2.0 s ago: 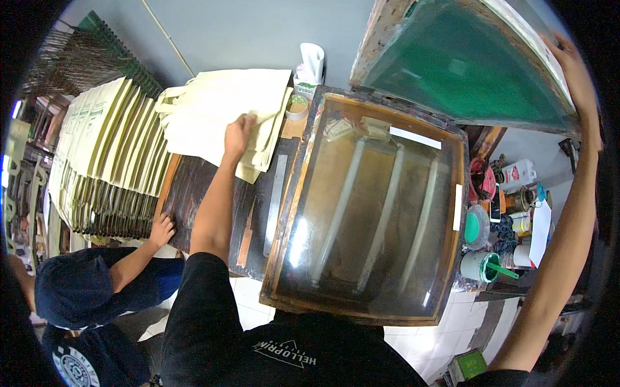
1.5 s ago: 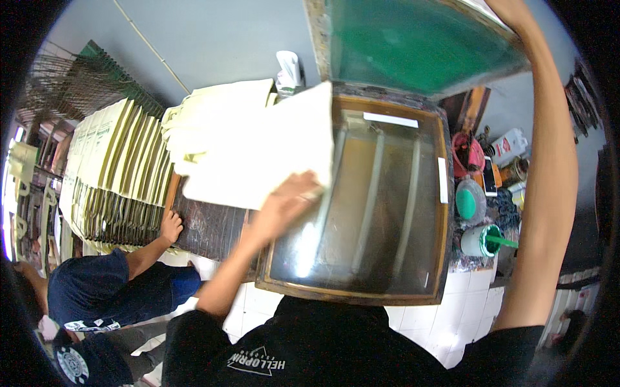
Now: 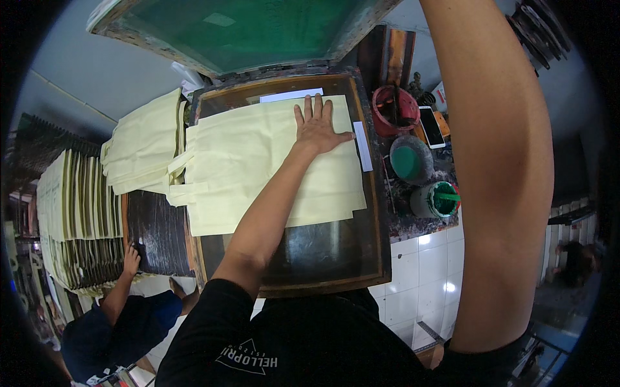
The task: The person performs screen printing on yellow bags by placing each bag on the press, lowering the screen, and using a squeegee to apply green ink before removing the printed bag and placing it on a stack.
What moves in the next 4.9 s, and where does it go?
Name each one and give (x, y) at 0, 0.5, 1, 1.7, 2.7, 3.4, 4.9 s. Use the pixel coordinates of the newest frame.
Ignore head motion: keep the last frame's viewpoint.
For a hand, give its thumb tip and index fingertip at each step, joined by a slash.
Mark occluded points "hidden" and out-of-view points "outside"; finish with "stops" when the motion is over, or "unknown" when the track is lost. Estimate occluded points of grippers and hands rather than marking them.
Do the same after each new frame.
screen printing frame with green ink: (247, 27) (249, 29) (260, 84) (276, 155) (273, 146) (278, 155) (287, 154)
metal-handled squeegee: hidden hidden hidden (268, 170) (285, 182) (288, 179) (281, 131)
pale yellow tote bag: (274, 164) (276, 164) (277, 162) (200, 182) stops
left hand: (353, 136)/(330, 100) (356, 136)/(327, 100) (360, 133)/(328, 94) (246, 241)/(263, 240) (267, 231)/(283, 234) (272, 225)/(288, 229) (262, 245)/(279, 258)

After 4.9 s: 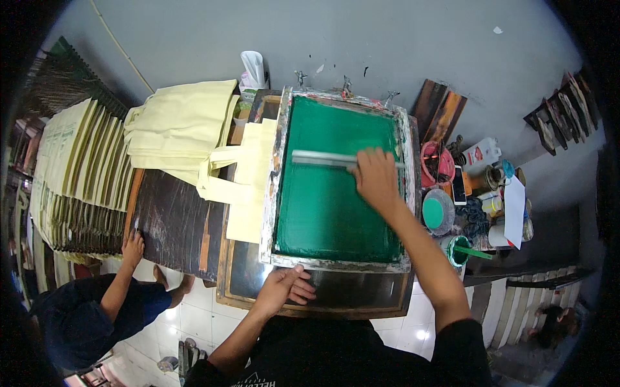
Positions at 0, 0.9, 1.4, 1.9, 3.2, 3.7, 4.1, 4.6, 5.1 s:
screen printing frame with green ink: (339, 182) (343, 184) (343, 184) (343, 184) (391, 76) (373, 37) (402, 49) (386, 49) (395, 53)
metal-handled squeegee: (344, 160) (343, 108) (340, 133) (339, 196) (412, 6) outside hidden hidden hidden
pale yellow tote bag: (250, 182) (250, 182) (250, 182) (250, 182) (326, 183) (229, 193) (172, 216) (172, 216) hidden
pale yellow tote bag: hidden hidden hidden hidden hidden (359, 203) (318, 190) (311, 191) (327, 186)
left hand: (299, 263)/(308, 278) (324, 107)/(320, 95) (322, 132)/(316, 122) (315, 196)/(309, 191) (267, 190)/(247, 165) (172, 190)/(157, 184) (330, 183)/(320, 158) (372, 151)/(371, 141) (395, 175)/(388, 144)
right hand: (353, 168)/(362, 160) (353, 121)/(371, 112) (351, 143)/(373, 135) (350, 207)/(374, 198) (457, 21)/(468, 20) outside outside outside outside

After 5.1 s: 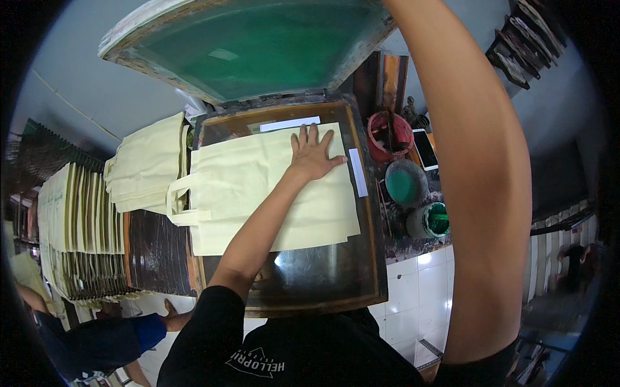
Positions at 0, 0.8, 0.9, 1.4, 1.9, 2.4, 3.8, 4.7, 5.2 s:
screen printing frame with green ink: (257, 46) (250, 53) (252, 54) (242, 162) (279, 183) (279, 182) (279, 186) (237, 176) (239, 79)
metal-handled squeegee: hidden hidden hidden (240, 115) (284, 212) (274, 187) (272, 190) (245, 199) hidden
pale yellow tote bag: (274, 189) (273, 187) (274, 188) (189, 208) (189, 208) (189, 208) (189, 208) (189, 208) (264, 192)
left hand: (342, 158)/(329, 129) (351, 161)/(331, 127) (352, 159)/(331, 125) (244, 219)/(257, 206) (279, 266)/(285, 272) (279, 271)/(285, 277) (252, 196)/(249, 190) (219, 248)/(136, 213) (216, 210)/(198, 197)
right hand: outside outside outside (293, 132)/(316, 116) (306, 219)/(320, 215) (292, 191)/(303, 183) (284, 198)/(308, 183) (300, 205)/(303, 194) outside

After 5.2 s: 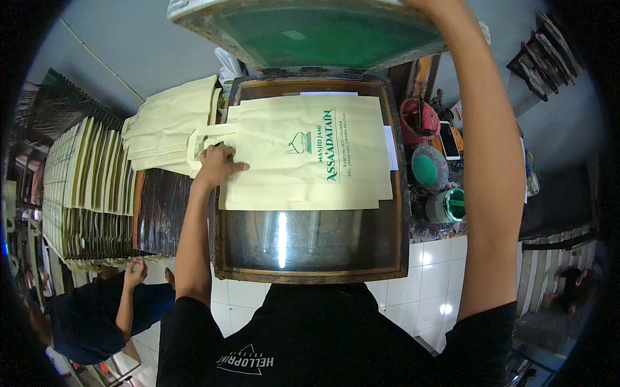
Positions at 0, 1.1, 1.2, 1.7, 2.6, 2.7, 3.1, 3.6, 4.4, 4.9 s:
screen printing frame with green ink: (320, 34) hidden hidden hidden (321, 145) (324, 145) (325, 148) (320, 147) stops
metal-handled squeegee: hidden hidden hidden hidden (317, 203) (317, 215) (315, 105) (310, 83) (317, 150) (318, 208)
pale yellow tote bag: (305, 153) (105, 169) (105, 169) hidden hidden hidden hidden hidden hidden hidden
pale yellow tote bag: hidden (310, 156) (309, 156) (307, 154) (244, 154) stops
left hand: (249, 168)/(231, 155) (388, 139)/(371, 107) (388, 139)/(370, 108) (385, 125)/(362, 91) (308, 231)/(313, 239) (310, 232)/(314, 240) (308, 236)/(314, 240) (300, 109)/(297, 94) (300, 151)/(292, 143) (294, 229)/(271, 187)

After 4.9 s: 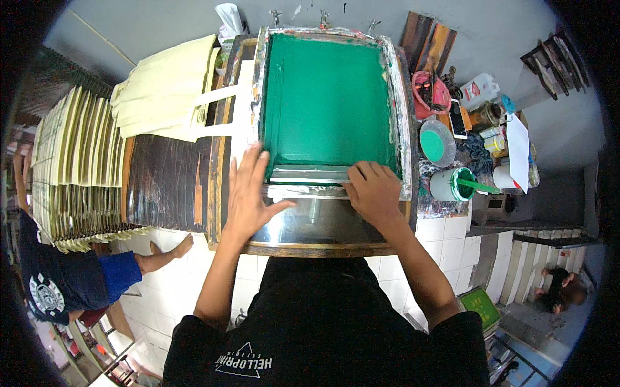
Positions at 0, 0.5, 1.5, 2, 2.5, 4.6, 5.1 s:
screen printing frame with green ink: (327, 108) (317, 38) hidden hidden outside hidden hidden
metal-handled squeegee: (322, 175) outside hidden hidden hidden hidden hidden
bunch of pale yellow tote bags: hidden hidden (160, 87) (163, 88) (160, 78) (311, 124) (313, 122)
left hand: (295, 198)/(272, 151) (228, 80)/(174, 49) (177, 113)/(171, 105) (197, 97)/(192, 99) (147, 97)/(157, 101) (389, 110)/(369, 72) unknown
right hand: (345, 183)/(356, 176) (412, 14)/(426, 12) unknown

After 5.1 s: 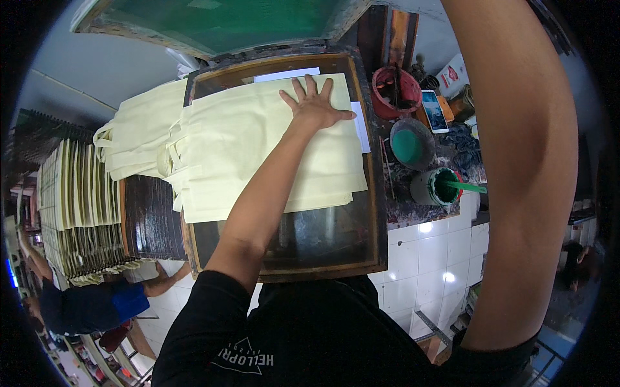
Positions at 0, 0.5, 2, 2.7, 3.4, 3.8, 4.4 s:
screen printing frame with green ink: hidden (219, 37) (269, 141) (269, 141) (269, 141) (268, 138) (237, 30)
metal-handled squeegee: hidden hidden (257, 67) (261, 86) (271, 191) (271, 209) hidden
bunch of pale yellow tote bags: (266, 151) (263, 151) (170, 175) (170, 175) (170, 175) (170, 175) (269, 144)

